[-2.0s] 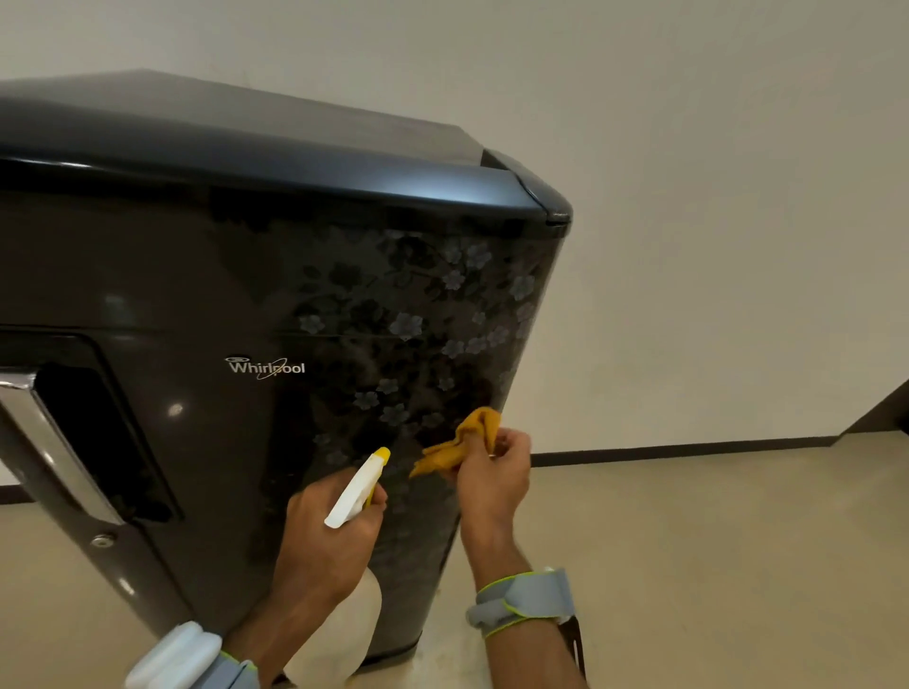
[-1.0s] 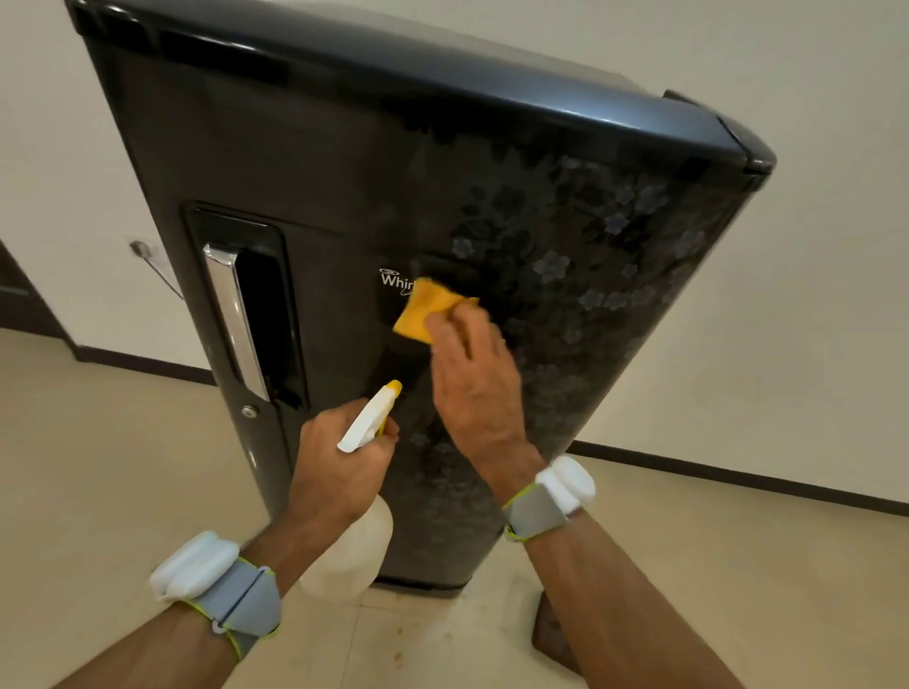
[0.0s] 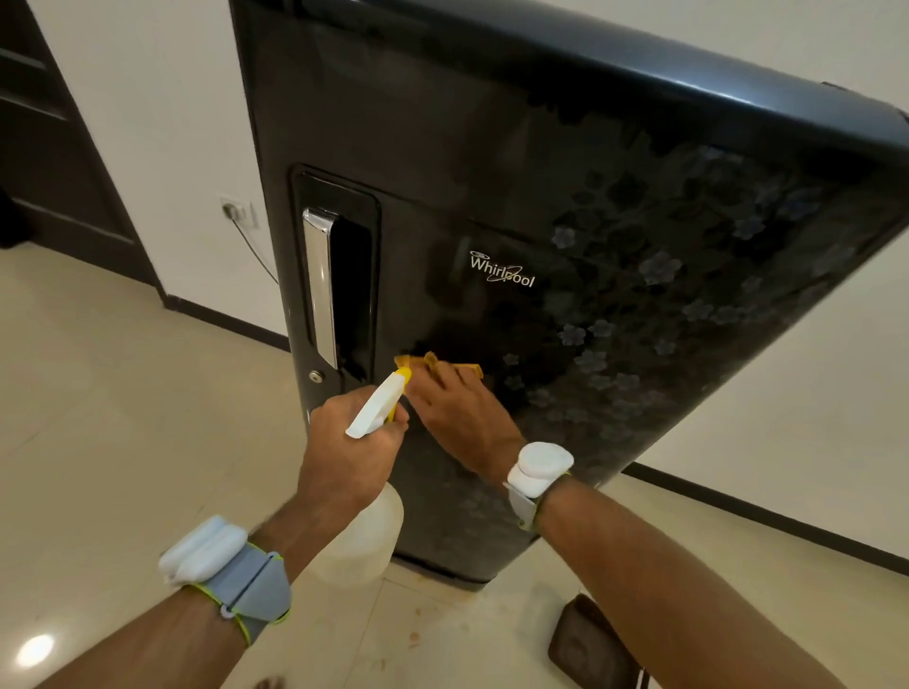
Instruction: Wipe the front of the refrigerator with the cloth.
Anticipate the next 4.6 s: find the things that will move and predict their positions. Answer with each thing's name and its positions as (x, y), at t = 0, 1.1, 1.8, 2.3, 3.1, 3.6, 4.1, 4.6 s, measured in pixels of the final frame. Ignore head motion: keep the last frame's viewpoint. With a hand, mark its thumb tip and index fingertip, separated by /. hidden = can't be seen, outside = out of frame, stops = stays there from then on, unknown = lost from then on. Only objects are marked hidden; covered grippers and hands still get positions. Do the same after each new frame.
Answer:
yellow cloth: (438, 368) (379, 350) (353, 348) (357, 384) (356, 396) (323, 265) (281, 281) (259, 199)
white spray bottle with yellow nozzle: (364, 509) (295, 523) (278, 522) (267, 501) (220, 456) (203, 420) (183, 401) (178, 389)
left hand: (394, 417)/(397, 411) (322, 423)/(326, 432) (309, 418)/(311, 427) (299, 403)/(302, 405) (280, 369)/(282, 373) (276, 341)/(269, 335) (248, 344)/(246, 346) (227, 322)/(229, 325)
right hand: (435, 395)/(419, 374) (392, 371)/(384, 357) (360, 376)/(364, 368) (364, 401)/(376, 390) (357, 435)/(369, 410) (328, 298)/(343, 260) (287, 299)/(299, 280) (281, 234)/(279, 196)

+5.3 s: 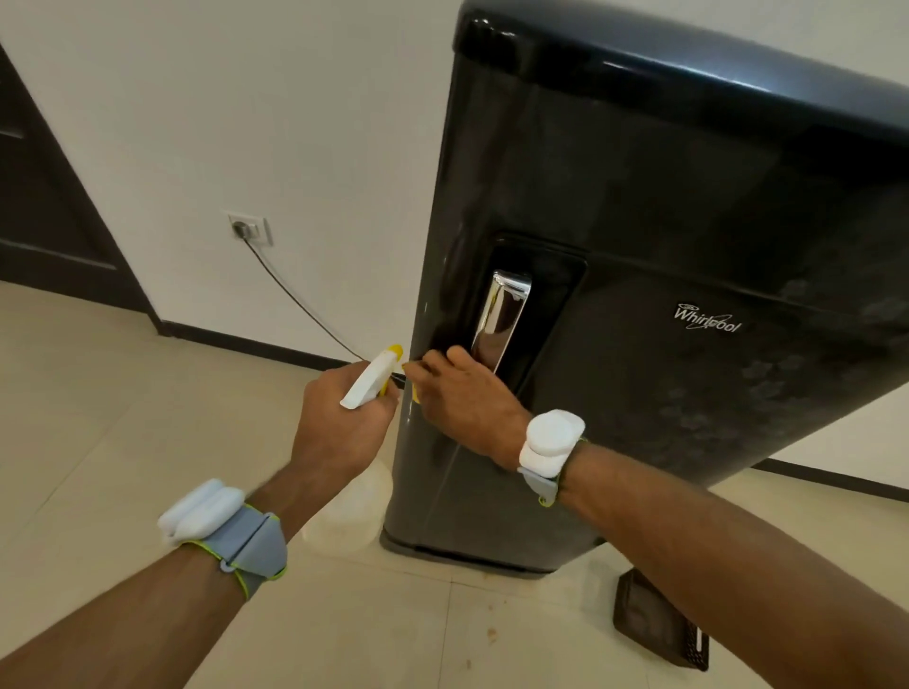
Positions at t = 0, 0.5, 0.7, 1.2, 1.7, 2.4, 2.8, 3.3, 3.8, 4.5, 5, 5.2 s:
yellow cloth: (416, 388) (428, 377) (433, 372) (446, 360) (530, 289) (628, 393) (720, 496) (691, 476) (672, 541) (686, 554) (635, 560) (613, 559)
white spray bottle with yellow nozzle: (355, 486) (355, 500) (371, 491) (390, 477) (414, 464) (539, 531) (649, 597) (567, 567) (544, 604) (548, 642) (465, 633) (446, 630)
left hand: (390, 384)/(383, 378) (388, 398)/(382, 390) (406, 391)/(400, 387) (424, 379)/(413, 368) (456, 370)/(445, 358) (582, 432)/(578, 420) (669, 498)/(689, 494) (610, 501)/(604, 503) (584, 566)/(588, 555) (584, 603)/(593, 604) (492, 581)/(477, 566) (472, 580)/(457, 563)
right hand: (442, 380)/(432, 360) (440, 408)/(436, 393) (450, 395)/(445, 378) (459, 358)/(455, 341) (551, 301)/(551, 281) (654, 429)/(648, 389) (744, 520)/(729, 484) (701, 491)/(704, 471) (685, 553)/(691, 538) (695, 568)/(707, 551) (641, 570)/(654, 557) (620, 568)/(635, 554)

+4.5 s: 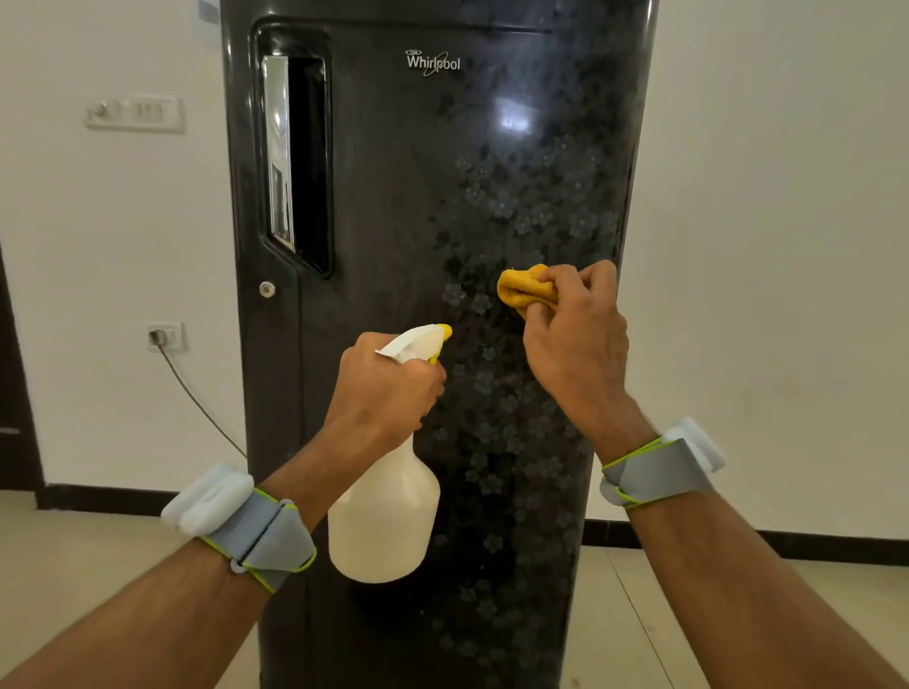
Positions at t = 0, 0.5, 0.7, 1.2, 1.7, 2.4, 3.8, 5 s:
yellow cloth: (525, 288) (469, 309) (444, 315) (478, 342) (487, 396) (447, 499) outside (445, 604)
white spray bottle with yellow nozzle: (389, 480) (254, 553) (218, 553) (287, 622) outside outside outside outside
left hand: (419, 380)/(433, 382) (300, 402)/(286, 400) (272, 405)/(257, 399) (358, 482)/(362, 472) (400, 565)/(411, 561) (306, 658)/(304, 679) outside (381, 614)/(370, 596)
right hand: (541, 299)/(546, 278) (480, 319)/(490, 300) (455, 323)/(467, 302) (490, 350)/(499, 333) (502, 403)/(505, 384) (458, 506)/(465, 483) outside/(400, 677) (455, 602)/(465, 576)

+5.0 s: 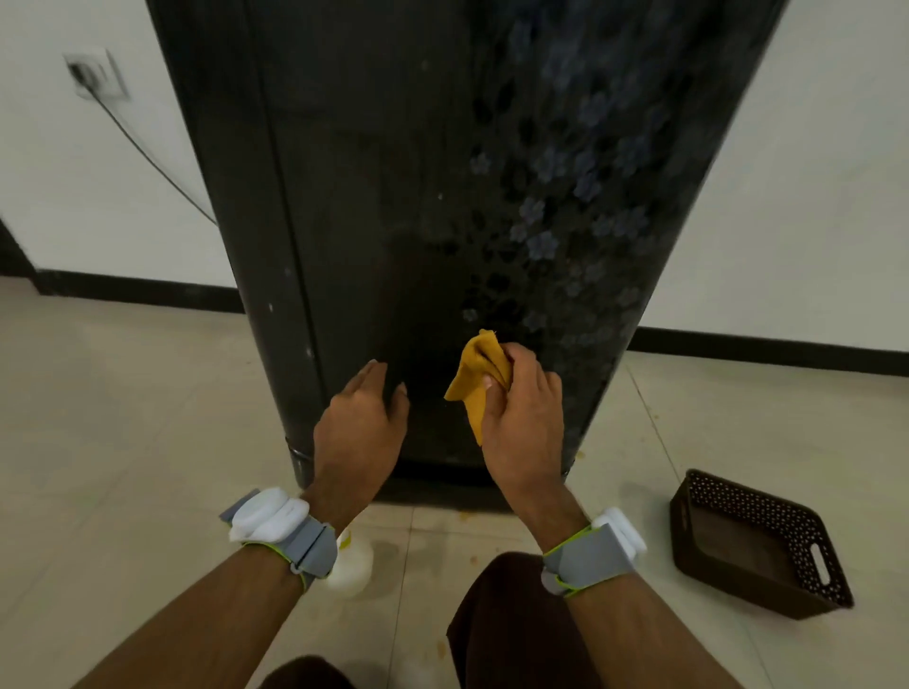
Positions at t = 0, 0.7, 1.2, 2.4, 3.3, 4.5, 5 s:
yellow cloth: (479, 376) (650, 162) outside outside outside outside outside
left hand: (402, 384)/(389, 367) (509, 162)/(489, 120) outside outside outside outside outside
right hand: (491, 375)/(503, 349) (697, 150)/(724, 104) (658, 37)/outside outside outside outside outside

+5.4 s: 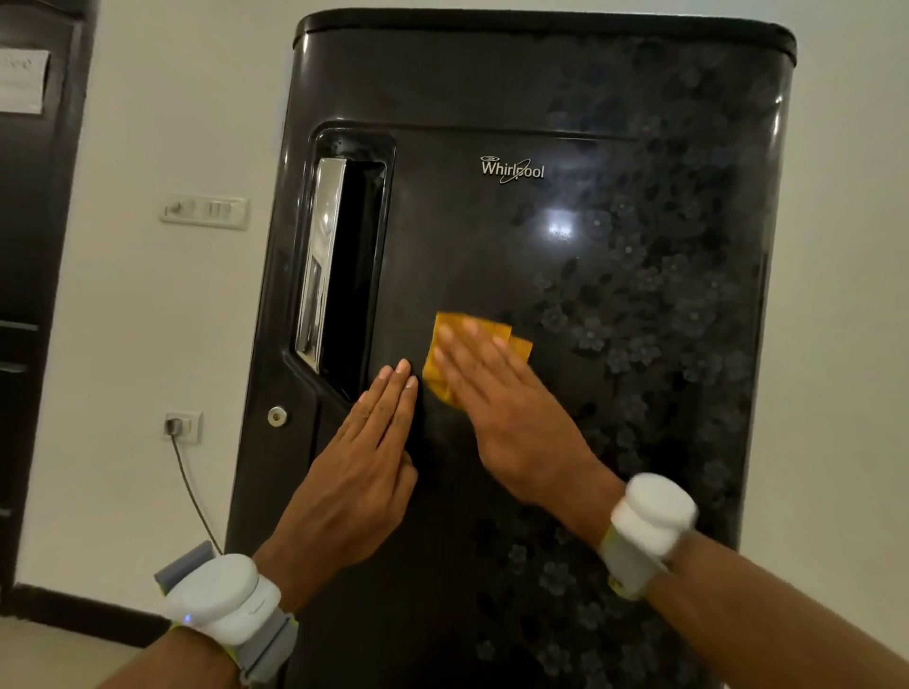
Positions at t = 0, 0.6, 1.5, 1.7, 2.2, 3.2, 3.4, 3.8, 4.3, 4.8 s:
yellow cloth: (469, 354) (445, 350) (407, 380) (405, 488) (399, 392) (287, 349) (299, 324) (299, 412) (318, 441) (302, 394)
left hand: (410, 450)/(407, 378) (418, 454)/(387, 356) (419, 464)/(399, 391) (398, 488)/(380, 416) (394, 483)/(370, 411) (307, 483)/(313, 418) (308, 484)/(315, 417) (268, 494)/(293, 466) (270, 489)/(276, 437) (280, 492)/(284, 439)
right hand: (489, 402)/(449, 343) (458, 394)/(428, 336) (363, 458)/(367, 393) (386, 538)/(360, 480) (369, 453)/(374, 388) (296, 386)/(268, 355) (305, 367)/(284, 329) (298, 466)/(277, 418) (323, 477)/(303, 427) (307, 432)/(301, 385)

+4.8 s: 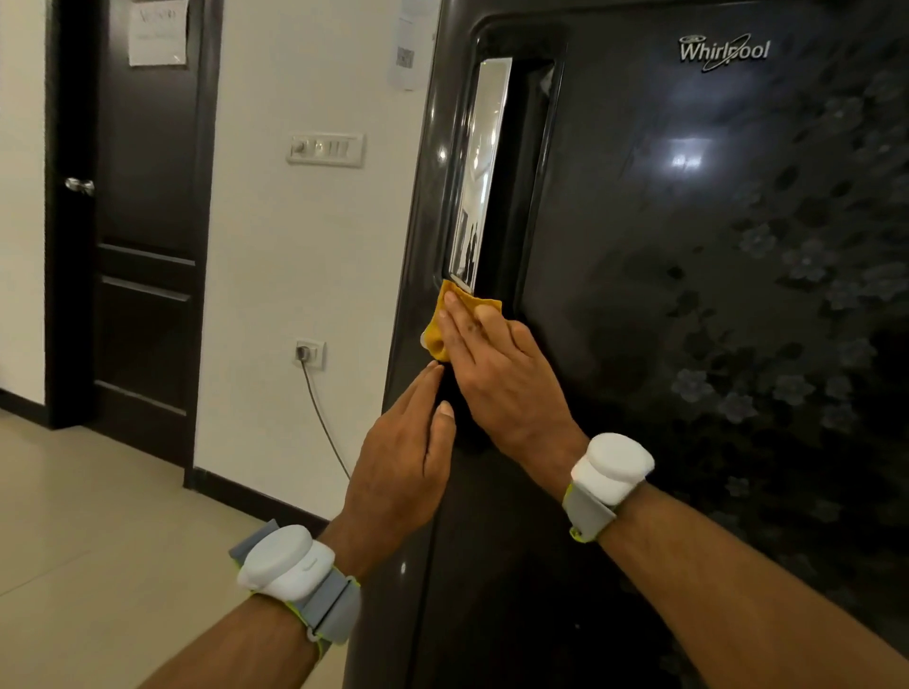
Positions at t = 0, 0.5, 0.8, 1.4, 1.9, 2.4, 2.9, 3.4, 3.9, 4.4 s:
yellow cloth: (456, 317) (418, 348) (417, 366) (517, 495) (745, 344) (669, 391) (703, 493) outside outside (843, 551)
left hand: (446, 406)/(439, 359) (399, 402)/(383, 353) (389, 401)/(380, 355) (507, 447)/(501, 386) (607, 461)/(605, 385) (620, 466)/(619, 389) (659, 480)/(661, 400) (678, 512)/(687, 427) (712, 542)/(725, 459) (711, 539)/(725, 457)
right hand: (461, 354)/(454, 308) (412, 428)/(395, 387) (392, 394)/(378, 365) (543, 519)/(511, 476) (735, 399)/(730, 337) (696, 447)/(673, 380) (758, 537)/(737, 476) (908, 554)/outside outside (849, 611)/(885, 546)

